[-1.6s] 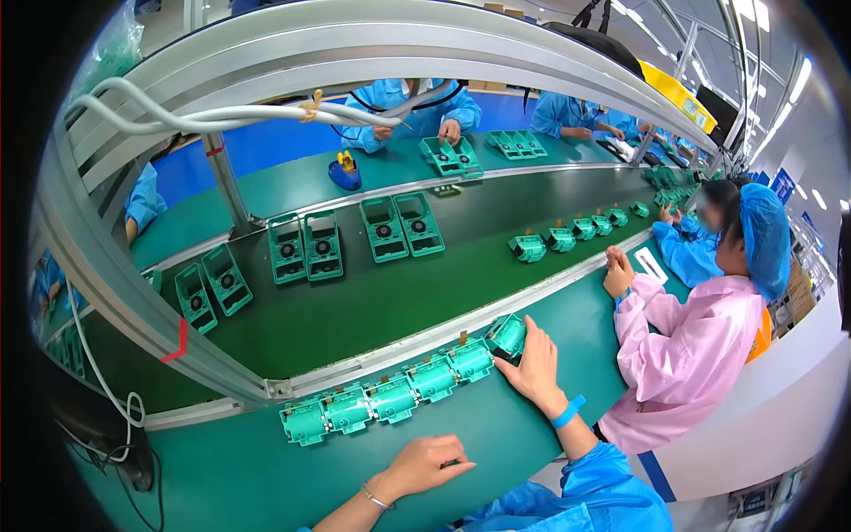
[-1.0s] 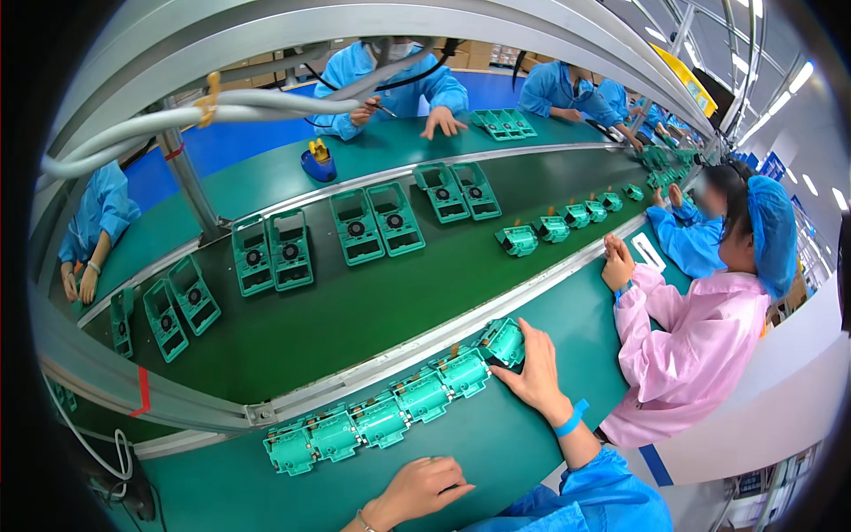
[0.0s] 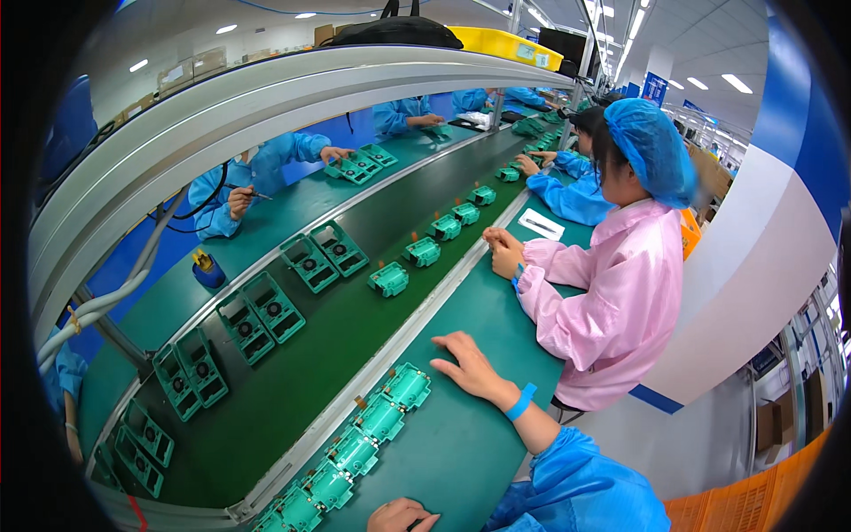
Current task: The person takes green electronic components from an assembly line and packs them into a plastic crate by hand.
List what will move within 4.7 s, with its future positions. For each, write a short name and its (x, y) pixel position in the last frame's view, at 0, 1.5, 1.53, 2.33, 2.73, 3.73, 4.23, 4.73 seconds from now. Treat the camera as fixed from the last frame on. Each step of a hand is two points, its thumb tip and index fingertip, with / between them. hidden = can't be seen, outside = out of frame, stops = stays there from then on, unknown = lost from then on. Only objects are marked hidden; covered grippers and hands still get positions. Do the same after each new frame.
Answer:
left hand: (435, 517)/(427, 519) (438, 511)/(430, 513) (438, 511)/(430, 513) (442, 507)/(434, 509) (444, 500)/(435, 503) (448, 491)/(439, 493) (451, 485)/(442, 487) unknown
right hand: (434, 365)/(435, 338) (441, 355)/(443, 329) (441, 355)/(444, 329) (444, 352)/(446, 325) (445, 348)/(448, 322) unknown

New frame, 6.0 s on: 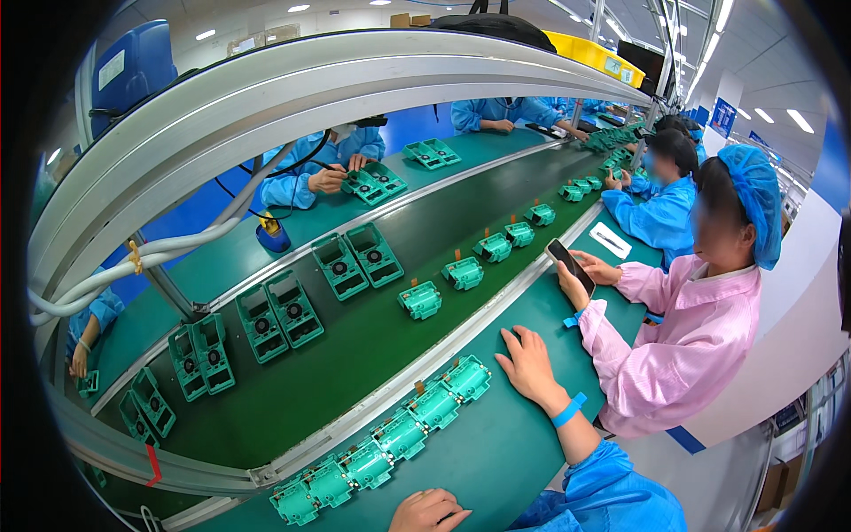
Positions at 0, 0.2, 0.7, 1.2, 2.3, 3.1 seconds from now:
left hand: (466, 515)/(456, 515) (468, 512)/(459, 512) (473, 507)/(464, 508) (479, 501)/(469, 502) unknown

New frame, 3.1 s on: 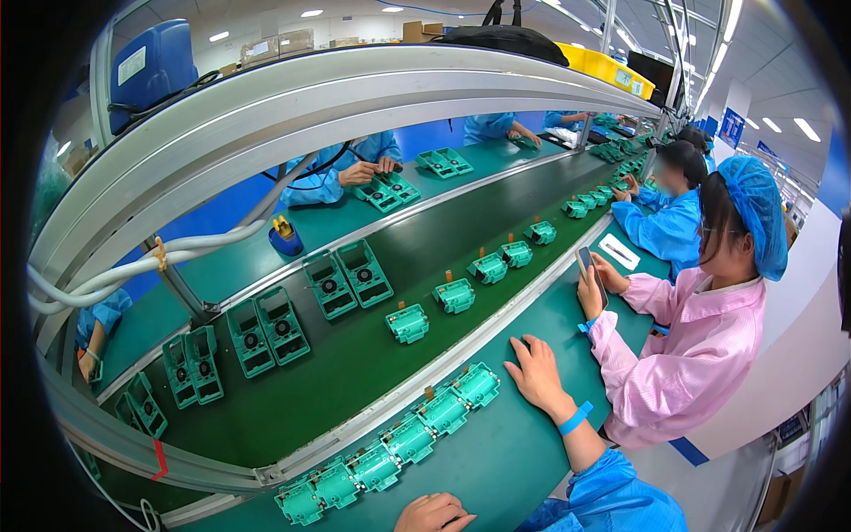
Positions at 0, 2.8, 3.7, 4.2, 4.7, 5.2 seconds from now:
left hand: (470, 518)/(461, 518) (490, 497)/(479, 498) (505, 486)/(494, 488) (511, 482)/(499, 483) (512, 478)/(501, 479) (518, 472)/(507, 473)

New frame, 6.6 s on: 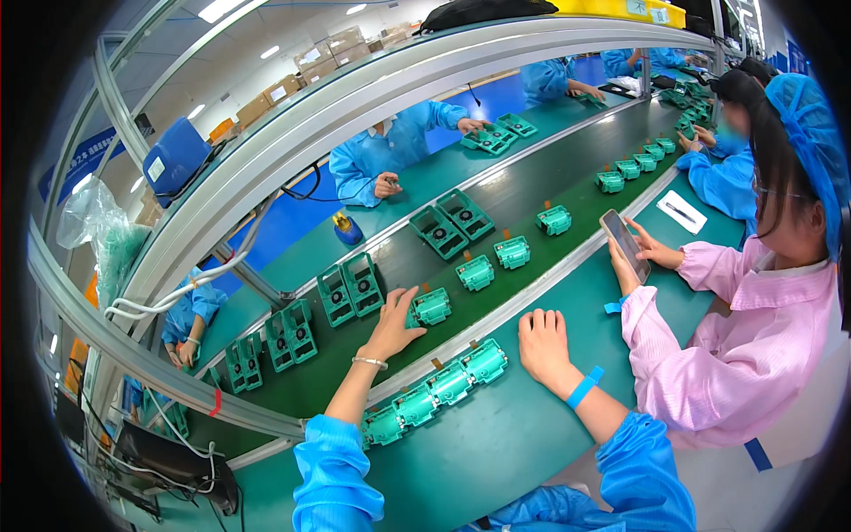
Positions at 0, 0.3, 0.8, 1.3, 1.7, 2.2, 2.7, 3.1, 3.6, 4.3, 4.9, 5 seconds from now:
green plastic component: (429, 307) (432, 306) (380, 389) (292, 470) (316, 454) (306, 456) stops
green plastic component: (475, 273) (475, 273) (475, 273) (475, 273) (475, 273) (475, 273) (475, 273) (475, 273) (475, 273) (445, 297) (479, 285) (497, 283)
green plastic component: (512, 253) (512, 253) (512, 253) (512, 253) (512, 253) (512, 253) (512, 253) (512, 253) (512, 253) (474, 282) (506, 273) (526, 271)
left hand: (422, 333)/(418, 290) (442, 329)/(421, 298) (391, 415)/(372, 361) (307, 487)/(281, 459) (333, 470)/(305, 440) (306, 481)/(280, 447) (534, 511)/(543, 505) (548, 499)/(550, 497) (552, 500)/(560, 493) (556, 497)/(561, 492) (551, 499)/(559, 496) (550, 502)/(556, 499)
right hand: (529, 338)/(531, 318) (532, 337)/(534, 317) (532, 332)/(537, 316) (539, 328)/(543, 312) (538, 330)/(543, 314) (530, 335)/(536, 322) (535, 334)/(541, 320) (545, 336)/(549, 310) (489, 286)/(496, 250) (464, 310)/(456, 267) (491, 308)/(493, 267) (507, 306)/(512, 263)

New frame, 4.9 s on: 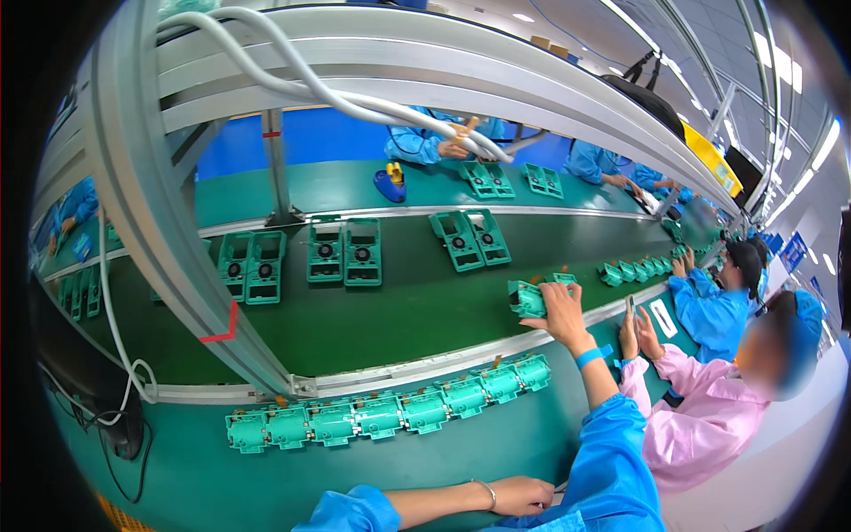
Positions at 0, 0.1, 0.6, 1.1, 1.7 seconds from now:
green plastic component: (525, 299) (543, 304) (557, 367) stops
green plastic component: (549, 299) (566, 304) (581, 360) stops
right hand: (521, 324)/(540, 289) (537, 327)/(558, 293) (557, 386)/(567, 346) (565, 390)/(579, 338) (579, 378)/(599, 340)

